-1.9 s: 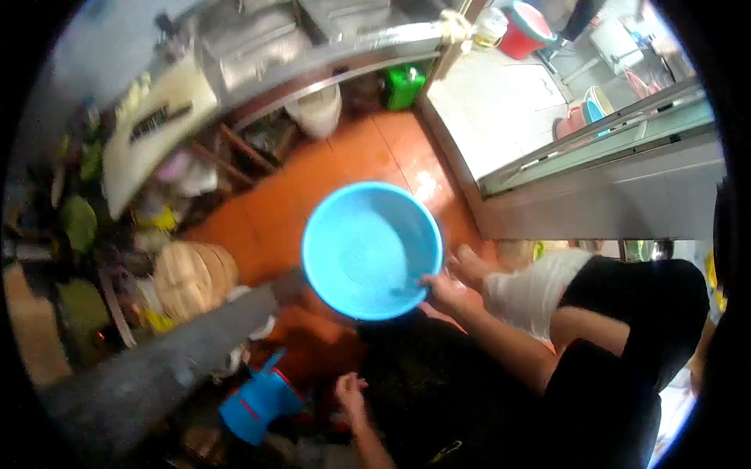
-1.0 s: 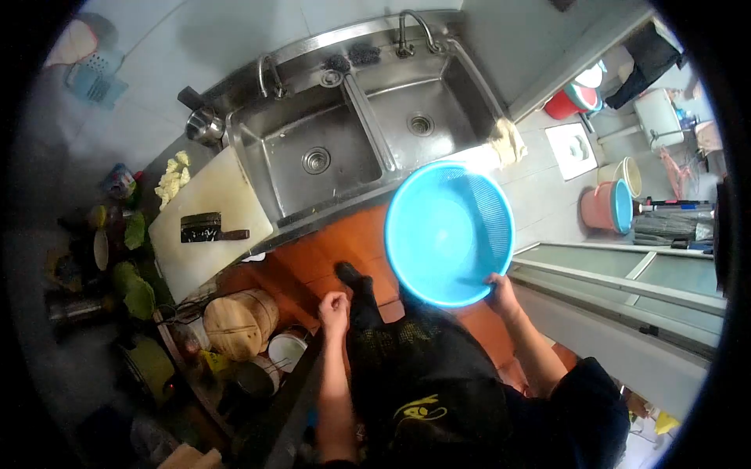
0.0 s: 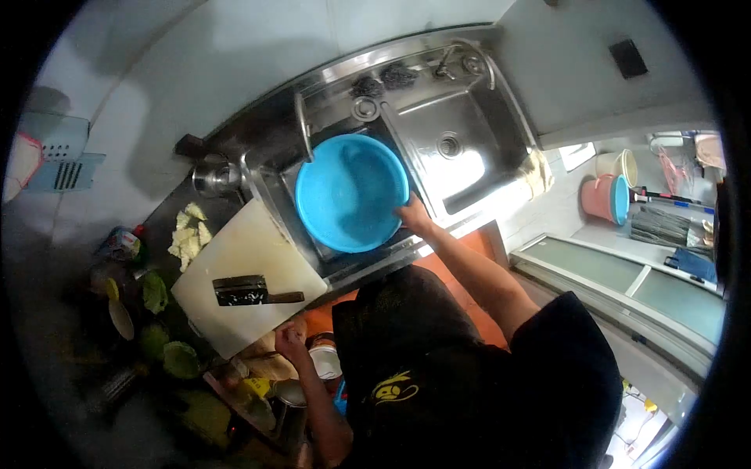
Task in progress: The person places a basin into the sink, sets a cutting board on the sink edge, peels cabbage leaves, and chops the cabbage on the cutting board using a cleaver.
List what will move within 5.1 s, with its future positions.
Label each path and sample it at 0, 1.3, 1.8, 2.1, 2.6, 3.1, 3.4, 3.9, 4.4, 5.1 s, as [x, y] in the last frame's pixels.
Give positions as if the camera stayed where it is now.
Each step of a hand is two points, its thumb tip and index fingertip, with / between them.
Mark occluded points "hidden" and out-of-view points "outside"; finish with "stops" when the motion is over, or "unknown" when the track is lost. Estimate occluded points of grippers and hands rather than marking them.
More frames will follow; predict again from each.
blue plastic basin: [352, 193] [339, 207] stops
white cutting board: [248, 279] [257, 272] [268, 269] stops
cleaver with wooden handle: [249, 292] [249, 292] [249, 292] [249, 292] [249, 292] [268, 277] [278, 277] stops
bunch of green cabbage leaves: [180, 359] [180, 359] [180, 359] [180, 359] [180, 358] [170, 327] [203, 290] [213, 302] [224, 299] [235, 280]
pale green cabbage leaf: hidden hidden hidden hidden hidden hidden hidden [213, 301] [239, 301] [278, 266]
left hand: [286, 326]/[290, 325] [203, 319]/[206, 320] [189, 332]/[182, 333] [158, 352]/[154, 359] [177, 364]/[172, 364] [161, 347]/[159, 340] [195, 316]/[194, 304] [203, 314]/[199, 305] [214, 311]/[210, 305] [218, 299]/[216, 286]
right hand: [396, 210]/[398, 197] [316, 270]/[323, 258] [347, 259]/[351, 244] [359, 269]/[366, 256] [269, 301]/[267, 287] [266, 307]/[266, 295] [267, 311]/[267, 301] [220, 302]/[225, 275] [255, 297]/[254, 287] [285, 276]/[290, 259]

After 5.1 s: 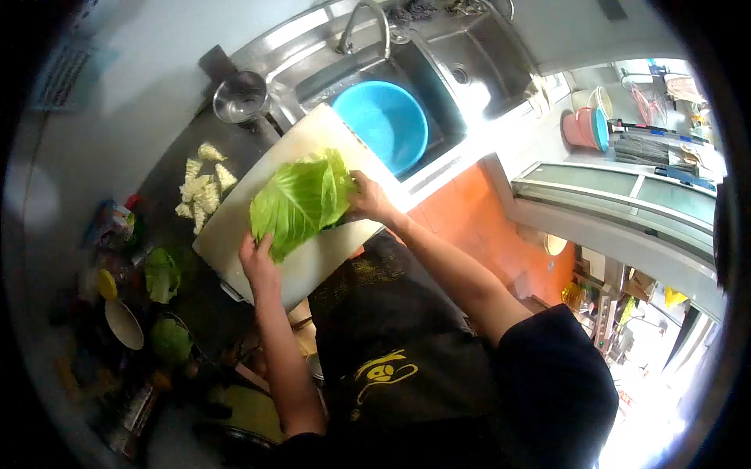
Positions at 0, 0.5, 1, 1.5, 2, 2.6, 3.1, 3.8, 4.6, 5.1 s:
bunch of green cabbage leaves: [289, 208] [321, 202] [311, 184] [319, 187] [319, 187] [319, 187] [319, 187] [319, 187] [316, 201] [315, 202]
pale green cabbage leaf: [336, 185] [287, 177] hidden hidden hidden hidden hidden hidden hidden hidden
green cabbage leaf: [162, 276] [162, 276] [162, 276] [162, 276] [169, 267] [226, 303] [330, 185] [316, 196] hidden hidden
left hand: [270, 236]/[264, 221] [291, 209]/[286, 204] [281, 181]/[277, 175] [234, 204]/[234, 203] [168, 290]/[170, 291] [183, 279]/[195, 256] [322, 145]/[339, 141] [298, 167]/[288, 162] [299, 190]/[290, 173] [289, 194]/[288, 181]
right hand: [348, 194]/[349, 175] [355, 198]/[347, 181] [352, 198]/[348, 185] [349, 193]/[351, 179] [363, 188]/[367, 177] [386, 185]/[387, 177] [425, 185]/[423, 180] [427, 182]/[424, 178] [334, 183]/[333, 169] [335, 166]/[332, 163]

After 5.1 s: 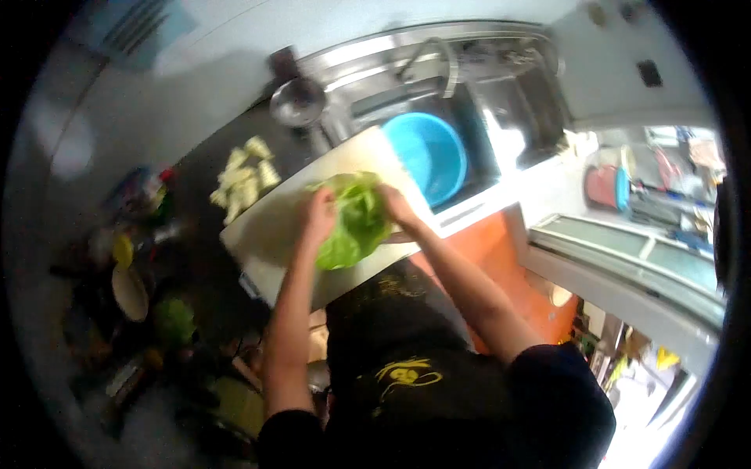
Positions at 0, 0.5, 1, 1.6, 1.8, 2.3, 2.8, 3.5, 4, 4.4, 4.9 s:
cleaver with wooden handle: [392, 238] [392, 238] [392, 238] [353, 230] [383, 217] [370, 216] [340, 224] [342, 218] [339, 210] [360, 226] [428, 210]
bunch of green cabbage leaves: [353, 219] [355, 211] [340, 209] [274, 238] [303, 243] [343, 219] [345, 214] [342, 215] [343, 207] [341, 215] [362, 205]
left hand: [330, 206]/[332, 194] [338, 190]/[329, 178] [321, 212]/[307, 207] [261, 261]/[256, 251] [277, 256]/[274, 243] [318, 220]/[308, 218] [313, 220]/[308, 218] [326, 222]/[317, 215] [327, 225]/[314, 211] [310, 229]/[297, 226] [347, 197]/[335, 191]
right hand: [378, 189]/[374, 185] [381, 179]/[377, 187] [369, 199]/[369, 180] [393, 241]/[390, 234] [424, 241]/[424, 235] [401, 274]/[409, 276] [375, 258]/[382, 272] [369, 246]/[380, 261] [363, 237]/[372, 251] [383, 256]/[392, 270] [446, 260]/[443, 273]

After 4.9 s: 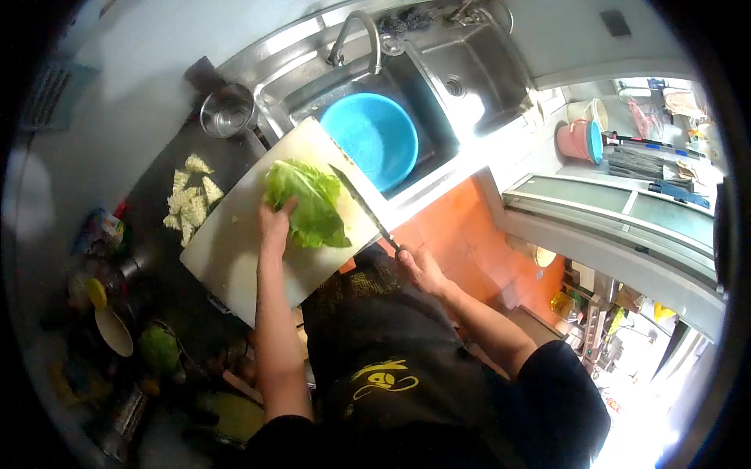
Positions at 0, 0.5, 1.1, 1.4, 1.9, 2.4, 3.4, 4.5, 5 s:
cleaver with wooden handle: [363, 205] [376, 197] [368, 195] [321, 222] [288, 216] [289, 209] [288, 210] [399, 212] [405, 204]
bunch of green cabbage leaves: [306, 204] [304, 201] [305, 211] [290, 211] [291, 209] [292, 207] [290, 205] [304, 188] [312, 191]
left hand: [288, 199]/[277, 194] [298, 202]/[271, 209] [296, 210]/[284, 198] [281, 207]/[255, 201] [283, 233]/[266, 230] [285, 232]/[272, 226] [284, 232]/[269, 224] [284, 173]/[294, 168] [298, 172]/[311, 173]
right hand: [399, 252]/[400, 265] [408, 244]/[408, 258] [411, 235]/[415, 250] [375, 251]/[374, 264] [330, 237]/[349, 250] [329, 232]/[348, 247] [321, 230]/[337, 243] [421, 259]/[417, 274] [424, 252]/[418, 268]

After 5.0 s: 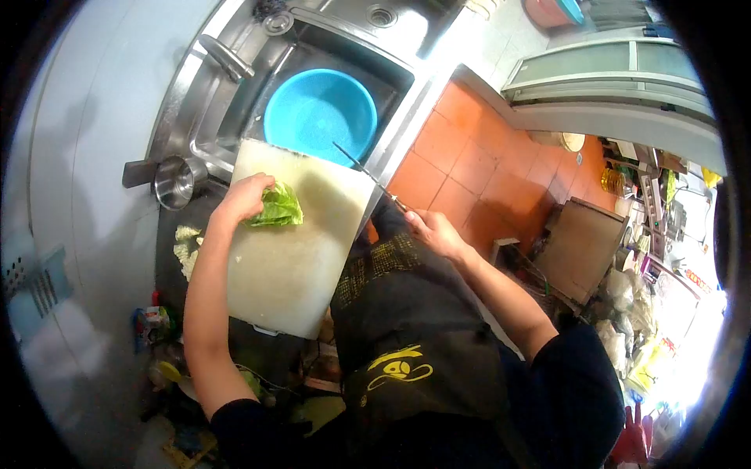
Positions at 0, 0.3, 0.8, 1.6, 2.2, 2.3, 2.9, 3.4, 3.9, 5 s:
cleaver with wooden handle: [366, 172] [372, 170] [369, 169] [344, 171] [301, 182] [301, 181] [305, 192] [297, 181] [306, 192] [299, 196]
bunch of green cabbage leaves: [276, 206] [280, 207] [283, 212] [279, 194] [286, 200] [292, 199] [293, 198] [292, 193] [292, 193] [295, 188]
left hand: [254, 199]/[267, 192] [256, 206]/[269, 195] [269, 204]/[284, 181] [283, 206]/[277, 199] [295, 209]/[284, 195] [300, 211]/[292, 196] [308, 210]/[302, 191] [303, 209]/[299, 196] [307, 203]/[301, 190] [305, 201]/[296, 190]
right hand: [407, 214]/[414, 229] [410, 212]/[415, 228] [407, 210]/[415, 227] [387, 210]/[401, 228] [349, 207]/[369, 219] [350, 204]/[370, 217] [346, 207]/[367, 222] [336, 201]/[356, 214] [346, 211]/[365, 224] [339, 214]/[361, 227]

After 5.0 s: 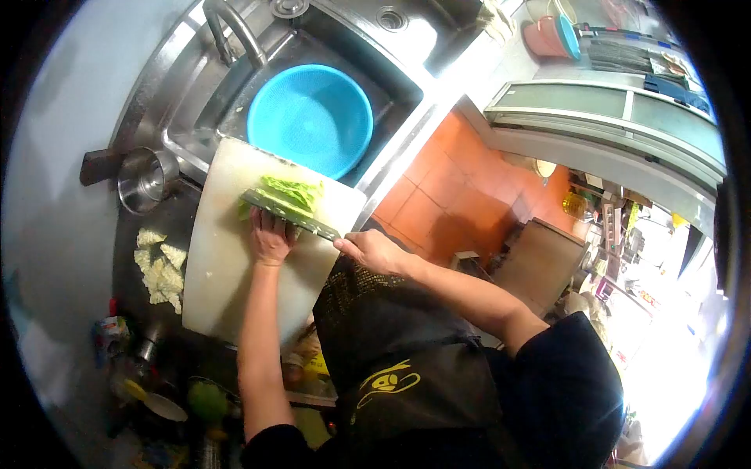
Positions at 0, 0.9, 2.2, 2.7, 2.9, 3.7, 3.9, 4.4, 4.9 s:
cleaver with wooden handle: [290, 215] [279, 194] [277, 204] [278, 213] [272, 200] [278, 217] [274, 202] [273, 213] [264, 216]
left hand: [291, 218]/[283, 205] [286, 227]/[277, 215] [280, 239]/[276, 218] [281, 243]/[276, 224] [282, 236]/[276, 221] [285, 241]/[278, 231] [284, 234]/[277, 225] [283, 238]/[276, 231] [283, 240]/[279, 233]
right hand: [337, 241]/[354, 255] [321, 221]/[333, 242] [320, 229]/[335, 245] [324, 239]/[343, 250] [317, 225]/[334, 241] [323, 237]/[344, 242] [320, 229]/[338, 241] [314, 231]/[335, 241] [308, 233]/[330, 238]

